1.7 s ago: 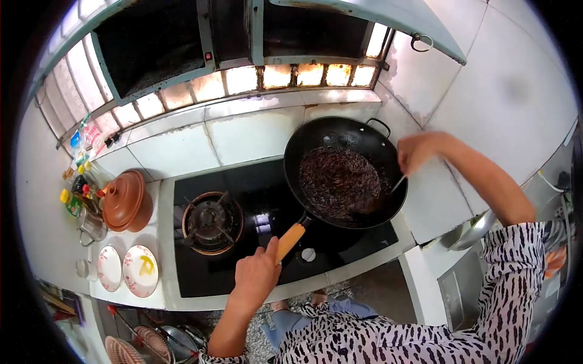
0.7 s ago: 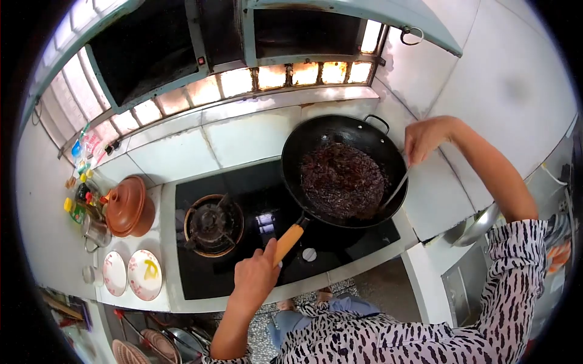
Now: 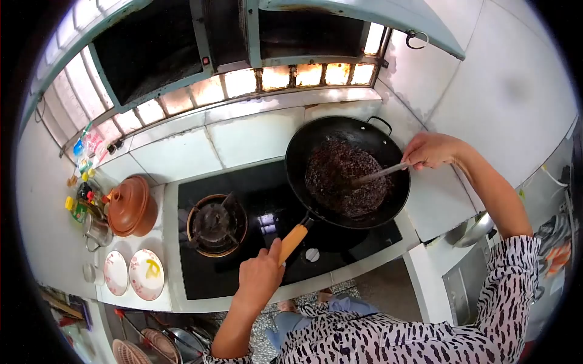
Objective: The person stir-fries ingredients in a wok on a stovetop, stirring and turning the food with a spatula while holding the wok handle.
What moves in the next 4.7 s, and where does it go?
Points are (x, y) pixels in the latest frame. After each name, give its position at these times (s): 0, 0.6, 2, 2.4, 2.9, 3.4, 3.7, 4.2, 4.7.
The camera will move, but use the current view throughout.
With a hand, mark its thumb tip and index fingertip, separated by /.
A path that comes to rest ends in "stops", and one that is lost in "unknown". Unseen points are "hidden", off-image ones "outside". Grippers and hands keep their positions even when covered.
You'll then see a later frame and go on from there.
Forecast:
metal spatula: (369, 177) (344, 142) (364, 193) (388, 168) (395, 172) (381, 183) (393, 193) (359, 187) (391, 168)
right hand: (411, 163)/(409, 168) (363, 141)/(364, 145) (382, 203)/(382, 207) (416, 192)/(413, 191) (425, 200)/(422, 201) (411, 208)/(411, 205) (427, 189)/(431, 189) (380, 201)/(379, 201) (422, 189)/(418, 187)

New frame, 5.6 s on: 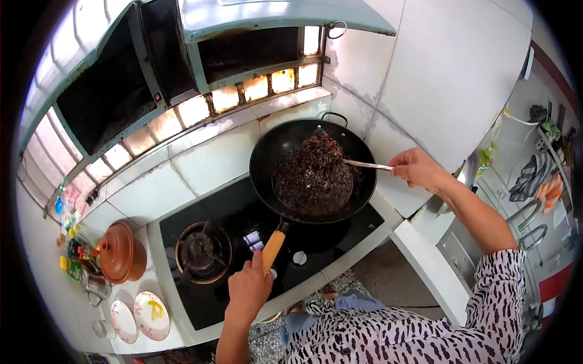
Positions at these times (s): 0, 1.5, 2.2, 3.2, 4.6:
metal spatula: (355, 163) (366, 171) (333, 159) (327, 147) (340, 172)
right hand: (393, 173)/(390, 172) (375, 141)/(381, 138) (367, 146)/(366, 151) (363, 139)/(361, 144) (380, 188)/(373, 191)

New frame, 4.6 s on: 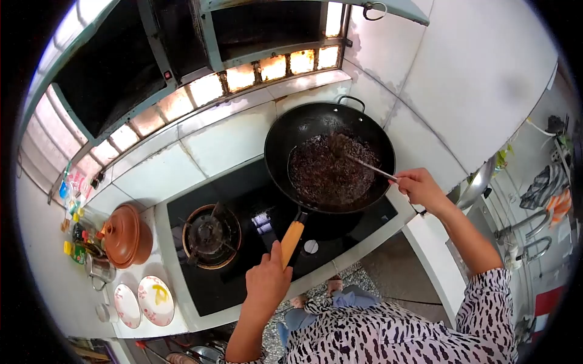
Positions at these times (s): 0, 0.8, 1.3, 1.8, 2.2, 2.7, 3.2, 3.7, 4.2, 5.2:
metal spatula: (361, 162) (347, 172) (362, 167) (352, 186) (350, 186) (346, 184) (346, 185) (345, 185) (357, 168) (375, 134)
right hand: (401, 182)/(393, 185) (376, 205)/(377, 197) (388, 199)/(386, 185) (374, 227)/(364, 227) (375, 205)/(372, 203) (373, 200)/(371, 197) (372, 198)/(371, 199) (373, 198)/(371, 200) (392, 186)/(388, 182) (414, 159)/(410, 154)

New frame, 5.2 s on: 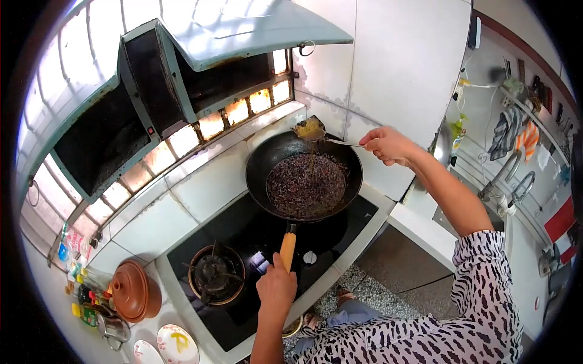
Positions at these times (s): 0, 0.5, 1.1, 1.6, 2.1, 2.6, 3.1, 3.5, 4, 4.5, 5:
metal spatula: (332, 140) (330, 137) (326, 144) (337, 165) (334, 183) (334, 182) (332, 166) (326, 149) (338, 166) (338, 151) (320, 160)
right hand: (368, 148)/(364, 147) (369, 151)/(364, 147) (365, 160)/(360, 157) (363, 172)/(361, 170) (357, 187)/(356, 188) (360, 186)/(358, 186) (367, 176)/(361, 173) (358, 149)/(357, 146) (353, 152)/(357, 150) (345, 128)/(345, 125) (322, 142)/(325, 140)

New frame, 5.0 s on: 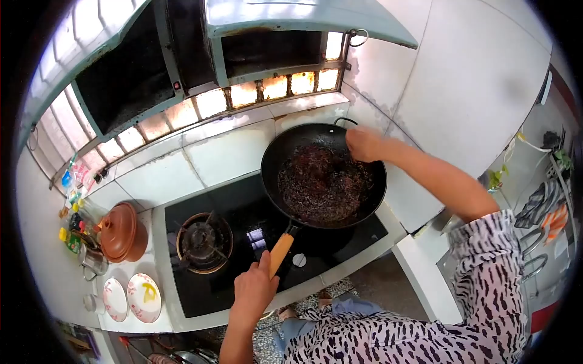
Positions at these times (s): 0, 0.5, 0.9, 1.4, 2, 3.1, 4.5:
metal spatula: (344, 166) (348, 181) (343, 164) (336, 171) (347, 191) (371, 203) (348, 183)
left hand: (275, 279)/(264, 253) (276, 279)/(265, 254) (275, 278)/(265, 252) (276, 279)/(265, 252) (325, 288)/(322, 270) (301, 257)/(296, 255) (297, 266)/(291, 261)
right hand: (353, 148)/(357, 147) (374, 176)/(375, 173) (354, 130)/(353, 125) (356, 156)/(362, 158) (368, 175)/(365, 176) (411, 229)/(401, 233) (386, 196)/(378, 200)

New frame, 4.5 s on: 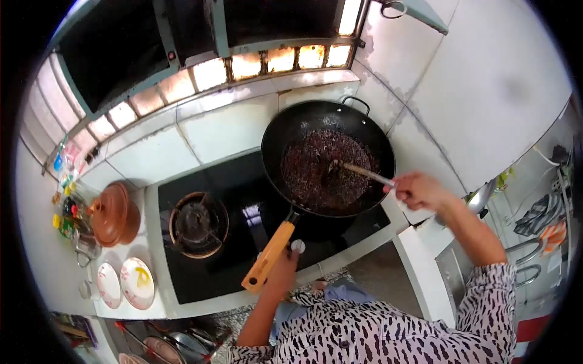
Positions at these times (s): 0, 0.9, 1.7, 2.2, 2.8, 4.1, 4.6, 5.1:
metal spatula: (357, 170) (324, 184) (327, 182) (331, 178) (343, 177) (379, 160) (361, 145) (351, 157)
left hand: (296, 253)/(289, 247) (298, 240)/(296, 235) (299, 236)/(299, 234) (299, 236)/(300, 235) (296, 236)/(291, 231) (269, 279)/(259, 254) stops
right hand: (397, 188)/(388, 192) (356, 177)/(356, 175) (354, 174)/(360, 175) (360, 170)/(363, 170) (381, 143)/(380, 139) (402, 139)/(401, 135) (386, 125)/(381, 121) (369, 139)/(369, 139)

